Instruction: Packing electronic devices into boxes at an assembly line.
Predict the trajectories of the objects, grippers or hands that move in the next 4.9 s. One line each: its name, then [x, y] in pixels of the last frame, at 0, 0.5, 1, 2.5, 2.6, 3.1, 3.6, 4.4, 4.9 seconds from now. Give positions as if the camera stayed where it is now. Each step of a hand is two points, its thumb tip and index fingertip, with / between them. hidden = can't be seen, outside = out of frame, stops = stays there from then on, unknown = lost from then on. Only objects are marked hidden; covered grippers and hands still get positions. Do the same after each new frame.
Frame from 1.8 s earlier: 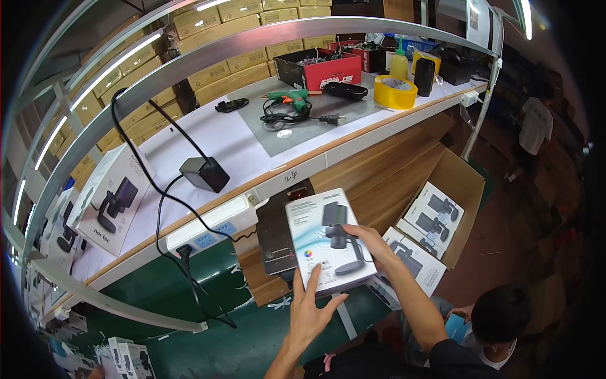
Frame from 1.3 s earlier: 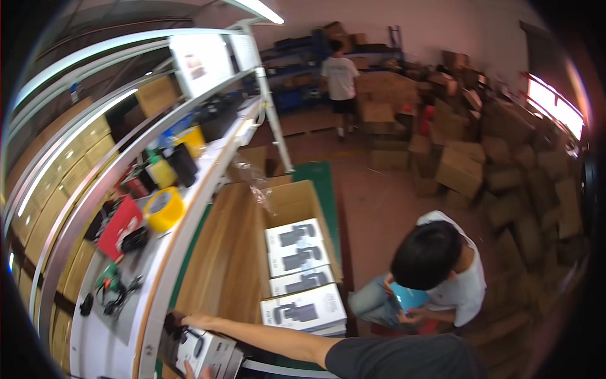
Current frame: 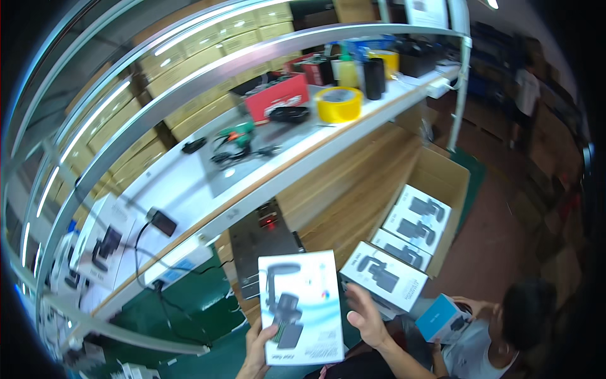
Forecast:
white microphone box: [300, 308] [261, 262] [270, 270] [347, 318] [350, 316] [343, 302] [342, 312] stops
left hand: [273, 326]/[275, 313] [287, 298]/[261, 277] [290, 315]/[270, 294] outside outside outside outside outside [149, 356]/[149, 356]
right hand: [347, 313]/[348, 287] [302, 252]/[294, 244] [307, 263]/[312, 246] [340, 324]/[341, 312] [339, 322]/[343, 310] [339, 306]/[347, 290] [373, 322]/[374, 309] outside outside

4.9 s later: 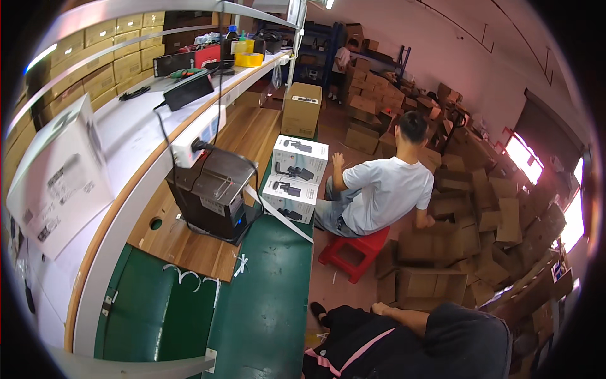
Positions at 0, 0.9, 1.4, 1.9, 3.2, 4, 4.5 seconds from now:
white microphone box: hidden hidden [267, 350] [261, 353] [303, 284] [298, 293] [296, 293]
white microphone box: hidden hidden [263, 312] [267, 305] [254, 292] stops
left hand: outside outside [269, 336]/[249, 368] [298, 356]/outside [320, 310]/[282, 292] [309, 327]/[267, 296] [320, 306]/[278, 291]
right hand: [367, 316]/[371, 312] [337, 244]/[337, 248] [288, 331]/[272, 300] [287, 316]/[273, 287] [327, 296]/[267, 274] [317, 298]/[273, 289] [322, 291]/[277, 285]

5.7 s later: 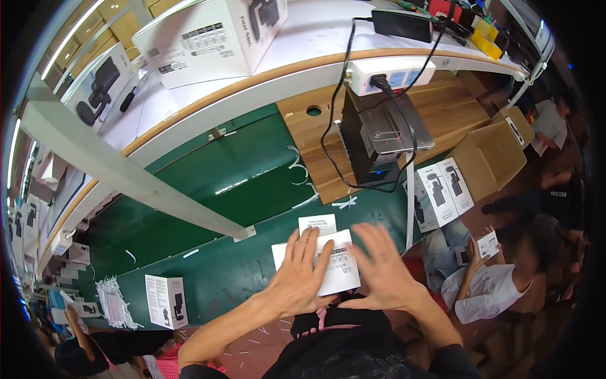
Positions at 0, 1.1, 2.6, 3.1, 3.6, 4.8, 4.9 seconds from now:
white microphone box: [322, 265] [463, 188] [464, 176] [433, 128] [423, 119] [467, 201] [469, 199]
white microphone box: [317, 226] [317, 226] [317, 226] [317, 226] [317, 226] [322, 250] [319, 253]
left hand: [332, 297]/[328, 244] [461, 248]/[451, 181] [456, 199]/[427, 148] [436, 159]/[406, 131] [422, 134]/[394, 113] [323, 249]/[297, 241] [320, 252]/[292, 243]
right hand: [343, 304]/[347, 244] [476, 194]/[465, 188] [511, 169]/[515, 145] [440, 124]/[427, 116] [431, 97]/[417, 102] [463, 206]/[481, 184] [466, 203]/[483, 182]

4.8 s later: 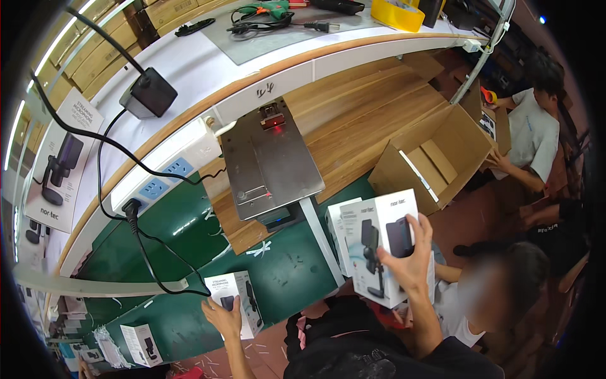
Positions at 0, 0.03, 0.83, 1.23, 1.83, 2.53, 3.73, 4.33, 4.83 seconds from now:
white microphone box: [381, 248] [384, 244] [370, 228] stops
white microphone box: [234, 303] [234, 304] [238, 304] [277, 297] [273, 289] [280, 287] [264, 292] [271, 303] [272, 300]
left hand: [238, 299]/[212, 295] [238, 301]/[210, 297] [263, 323]/[225, 318] [296, 327]/[257, 309] [287, 314]/[257, 299] [289, 303]/[270, 281] [271, 317]/[229, 292] [285, 321]/[263, 290] [280, 322]/[258, 291]
right hand: [378, 252]/[408, 218] [382, 247]/[411, 214] [375, 222]/[377, 213] [305, 279]/[295, 270] [301, 291]/[302, 253] [307, 293]/[274, 273] [316, 278]/[312, 257] [295, 309]/[265, 282] [291, 313]/[261, 289]

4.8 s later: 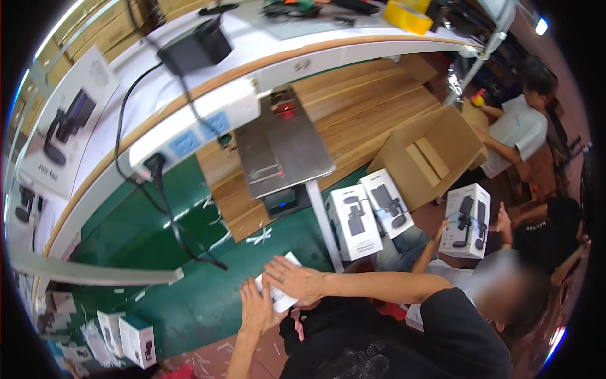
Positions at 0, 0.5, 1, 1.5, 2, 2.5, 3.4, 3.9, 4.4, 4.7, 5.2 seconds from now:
white microphone box: [281, 282] [281, 285] [293, 270] [303, 269] [303, 271] [299, 274] [331, 251] [323, 157] [314, 144] [334, 185] [364, 178]
left hand: [284, 308]/[264, 275] [285, 323]/[243, 295] [304, 315]/[265, 283] [296, 292]/[268, 259] [270, 260]/[271, 256] [265, 268]/[284, 268] [316, 264]/[325, 243] [330, 221]/[354, 228] [324, 216]/[333, 205] [294, 226]/[316, 206] [337, 208]/[331, 192]
right hand: [297, 298]/[267, 272] [306, 293]/[281, 265] [327, 286]/[313, 245] [327, 280]/[320, 231] [313, 242]/[315, 244] [314, 250]/[306, 257] [369, 330]/[358, 280] [354, 206]/[334, 167] [344, 186]/[328, 149] [390, 125]/[371, 115] [433, 190]/[406, 175]

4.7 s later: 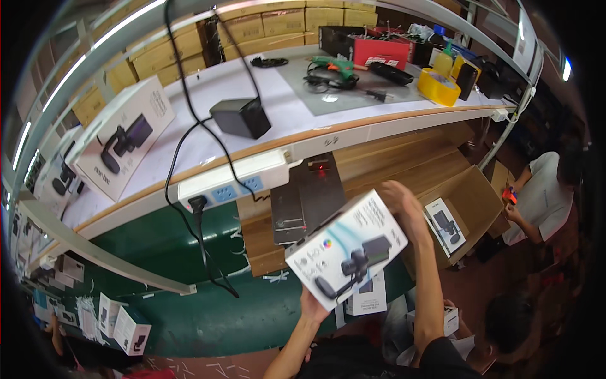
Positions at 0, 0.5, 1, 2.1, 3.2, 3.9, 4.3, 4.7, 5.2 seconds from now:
white microphone box: [347, 248] [374, 245] [342, 216] [420, 277] [396, 259] stops
white microphone box: [132, 330] [132, 330] [132, 330] [132, 330] [132, 330] [132, 330] [135, 338] [173, 335] [201, 332]
white microphone box: [110, 314] [110, 314] [110, 314] [110, 314] [110, 314] [110, 314] [97, 320] [130, 327] [162, 324]
white microphone box: hidden hidden hidden hidden [105, 330] [101, 330] [101, 329] [116, 333] [135, 331]
left hand: [305, 278]/[329, 263] [345, 269]/[343, 253] [309, 276]/[329, 285] [353, 307]/[341, 302] [252, 336]/[256, 338] [113, 331]/[106, 335] [117, 332]/[117, 337] [145, 340]/[145, 341] [167, 335]/[170, 332]
right hand: [406, 199]/[391, 186] [439, 261]/[417, 245] [361, 264]/[364, 218] [420, 287]/[447, 263] [343, 308]/[342, 306] [204, 354]/[205, 352] [163, 345]/[181, 339] [216, 327]/[220, 327] [245, 316]/[250, 326]

